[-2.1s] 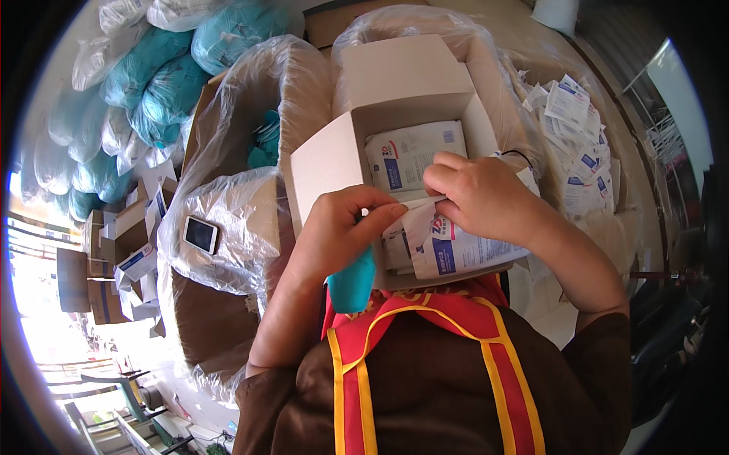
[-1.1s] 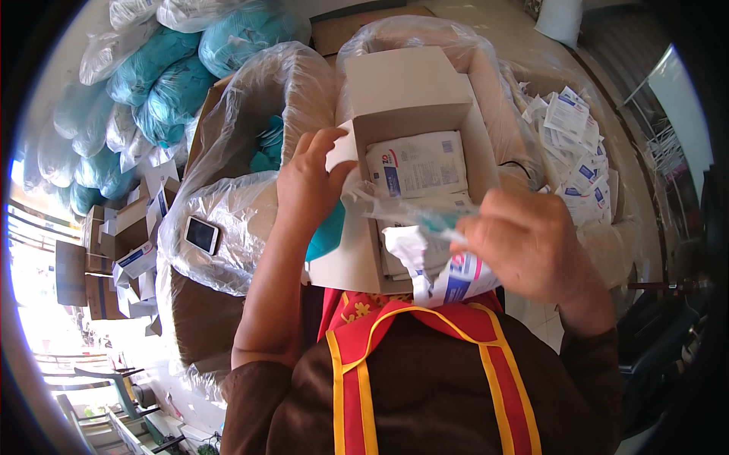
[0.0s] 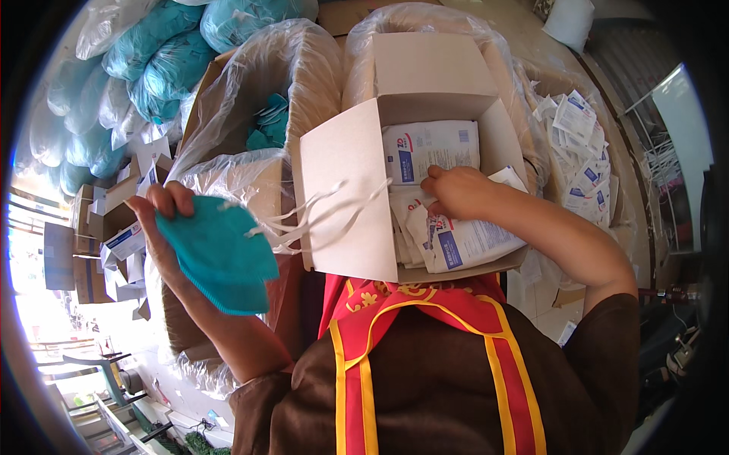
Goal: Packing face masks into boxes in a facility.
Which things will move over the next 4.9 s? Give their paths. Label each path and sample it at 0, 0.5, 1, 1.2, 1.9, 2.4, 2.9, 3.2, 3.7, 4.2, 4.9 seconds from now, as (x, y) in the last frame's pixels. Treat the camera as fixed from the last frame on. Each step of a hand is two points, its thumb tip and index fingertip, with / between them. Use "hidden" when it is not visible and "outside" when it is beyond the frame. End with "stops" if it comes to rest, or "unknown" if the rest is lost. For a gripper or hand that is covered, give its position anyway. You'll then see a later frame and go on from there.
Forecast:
stack of teal face masks: (219, 253) (323, 260) (360, 268) (380, 260) (357, 208) (361, 227) (366, 252) (370, 270) (302, 254) (263, 250) (302, 246)
bunch of white mask wrappers: (469, 233) (465, 242) (480, 244) (486, 248) (470, 244) (489, 245) (478, 262) (479, 248) (485, 200) (497, 217) (467, 238)
left hand: (141, 194)/(171, 206) (333, 171)/(327, 200) (410, 203)/(405, 191) (426, 199)/(423, 189) (362, 136)/(357, 137) (407, 211)/(417, 191) (424, 229)/(435, 197) (403, 221)/(410, 201) (298, 177)/(291, 154) (216, 171)/(214, 158) (264, 145)/(276, 182)
right hand: (432, 211)/(436, 196) (437, 223)/(430, 198) (454, 203)/(458, 188) (460, 208)/(471, 197) (502, 278)/(517, 278) (493, 211)/(504, 209) (477, 237)/(487, 231) (475, 205)/(486, 200) (482, 142)/(486, 139) (472, 164)/(476, 158) (432, 214)/(431, 195)

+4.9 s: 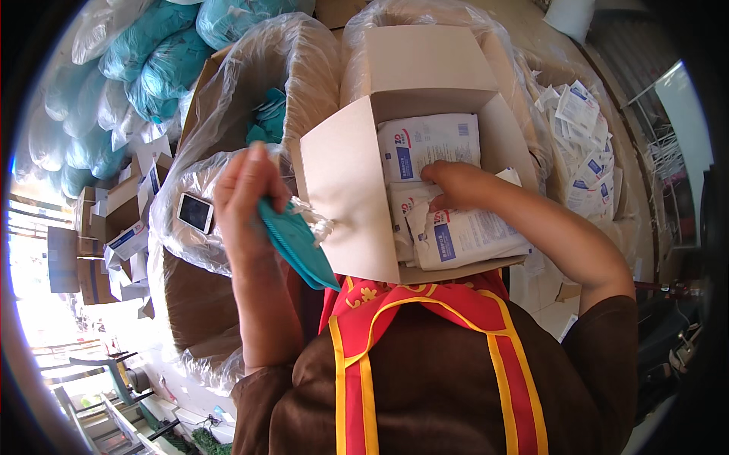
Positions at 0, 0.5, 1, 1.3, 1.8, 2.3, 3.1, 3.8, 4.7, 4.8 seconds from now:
stack of teal face masks: (296, 245) (371, 260) (399, 267) (341, 199) (355, 293) (302, 252) (287, 229) (398, 244) (324, 181) (325, 205)
bunch of white mask wrappers: (468, 231) (484, 237) (479, 253) (481, 238) (484, 253) (497, 219) (471, 231) (492, 241) (477, 233) (477, 246)
left hand: (254, 144)/(268, 181) (409, 196)/(407, 177) (424, 186)/(420, 190) (339, 117)/(335, 124) (401, 237)/(424, 207) (295, 174)/(293, 146) (208, 155)/(242, 184) (426, 190)/(430, 181) (332, 114)/(327, 123) (334, 133)/(324, 130)
right hand: (432, 208)/(431, 188) (455, 193)/(462, 179) (456, 207)/(464, 204) (483, 294)/(501, 293) (486, 213)/(502, 215) (471, 166)/(483, 162) (436, 206)/(433, 191) (474, 196)/(479, 183) (496, 300)/(508, 296) (503, 255)/(515, 250)

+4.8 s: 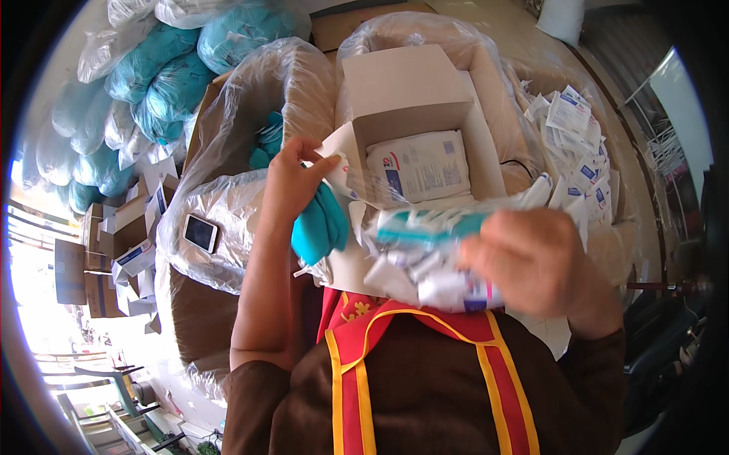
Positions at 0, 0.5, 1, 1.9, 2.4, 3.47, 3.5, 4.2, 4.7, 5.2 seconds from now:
stack of teal face masks: (319, 225) (349, 293) (378, 279) (350, 228) (397, 211) (374, 237) (374, 241) (358, 249) (274, 284) (349, 278)
bunch of white mask wrappers: (450, 262) (466, 258) (502, 250) (607, 164) (564, 153) hidden hidden hidden hidden hidden
left hand: (326, 157)/(317, 154) (376, 263)/(406, 202) (407, 210)/(421, 200) (334, 143)/(333, 136) (390, 145)/(379, 151) (373, 154)/(366, 154) (380, 153)/(373, 151) (288, 141)/(321, 173) (207, 197)/(227, 236) (367, 213)/(359, 203)
right hand: (473, 270)/(483, 265) (465, 220)/(480, 218) (515, 211)/(529, 205) (630, 148)/(626, 148) (544, 189)/(550, 158) (568, 175)/(566, 161) (573, 167)/(570, 154) (385, 249)/(370, 227) (437, 226)/(422, 200) (444, 208)/(448, 195)

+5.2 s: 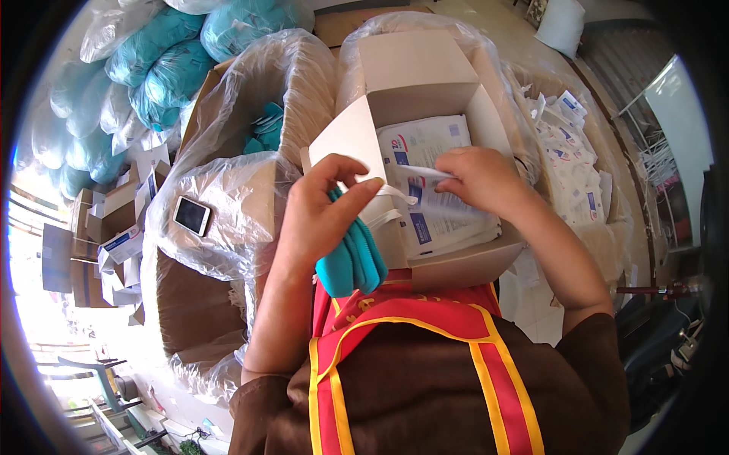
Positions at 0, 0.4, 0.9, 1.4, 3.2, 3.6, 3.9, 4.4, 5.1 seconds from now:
stack of teal face masks: (351, 255) (391, 240) (390, 227) (363, 243) (329, 259) (265, 236) (286, 222) (399, 233) (354, 224)
bunch of white mask wrappers: (444, 196) (458, 194) (477, 184) (473, 208) (490, 184) (464, 220) (467, 216) (494, 237) (519, 241)
left hand: (372, 186)/(362, 177) (412, 176)/(404, 173) (404, 153)/(394, 165) (394, 181)/(396, 163) (311, 189)/(309, 175) (185, 165)/(204, 188) (215, 147)/(241, 178) (425, 170)/(411, 170) (375, 162)/(374, 138)
right hand: (444, 191)/(448, 177) (449, 190)/(462, 173) (455, 235)/(460, 231) (474, 187)/(490, 173) (478, 140)/(486, 134) (430, 203)/(425, 188) (436, 190)/(436, 176) (454, 181)/(460, 166) (512, 184)/(520, 182)

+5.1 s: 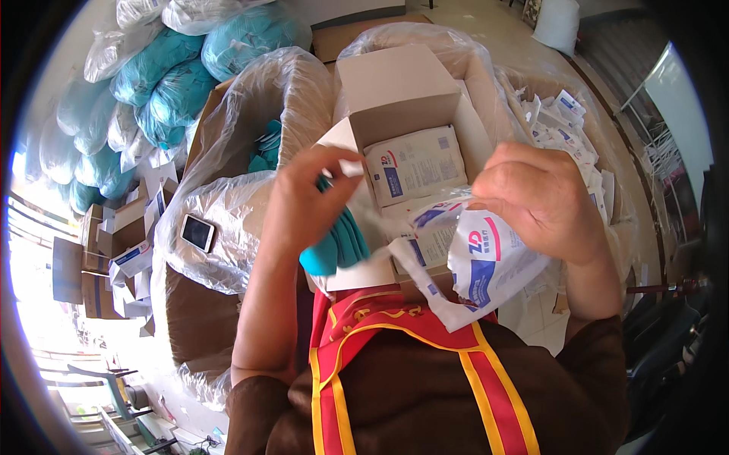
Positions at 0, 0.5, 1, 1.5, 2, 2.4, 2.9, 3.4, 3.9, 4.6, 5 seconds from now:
stack of teal face masks: (336, 242) (383, 274) (348, 226) (364, 205) (337, 188) (385, 302) (345, 153) (334, 129) (219, 132) (276, 288) (365, 265)
bunch of white mask wrappers: (490, 256) (464, 271) (589, 169) hidden hidden hidden hidden hidden hidden hidden hidden
left hand: (354, 183)/(352, 159) (395, 238)/(411, 219) (344, 156)/(346, 146) (364, 115)/(361, 113) (275, 102)/(308, 111) (385, 320)/(360, 253) (354, 245)/(359, 124) (377, 177)/(369, 152) (231, 174)/(230, 139) (283, 304)/(317, 261) (316, 258)/(331, 238)
right hand: (481, 198)/(487, 197) (451, 227)/(460, 219) (612, 148)/(612, 149) (444, 146)/(427, 97) (357, 227)/(324, 127) (414, 334)/(397, 262) (417, 188)/(368, 92) (419, 187)/(413, 32) (423, 161)/(410, 150) (397, 240)/(391, 227) (379, 219)/(365, 202)

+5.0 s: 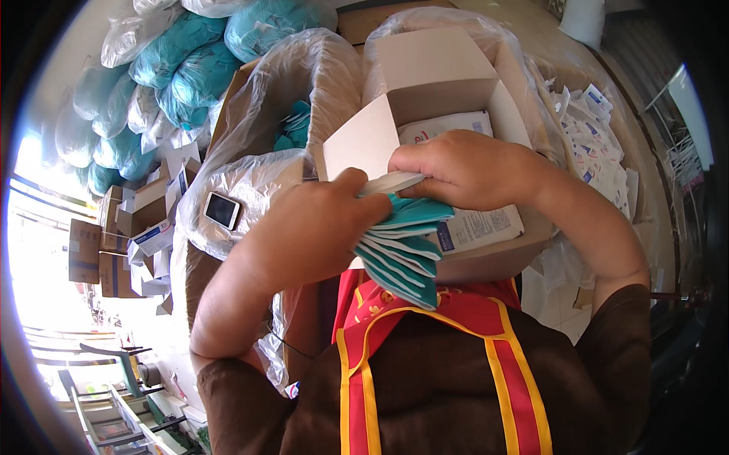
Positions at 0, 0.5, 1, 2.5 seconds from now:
stack of teal face masks: (404, 245) (423, 270) (427, 271) (454, 269)
left hand: (353, 236)/(371, 215) (375, 256)/(386, 239) (378, 259)/(388, 243) (411, 259)/(417, 237)
right hand: (420, 198)/(406, 180) (430, 219)/(424, 208) (421, 218)/(415, 210) (454, 218)/(440, 209)

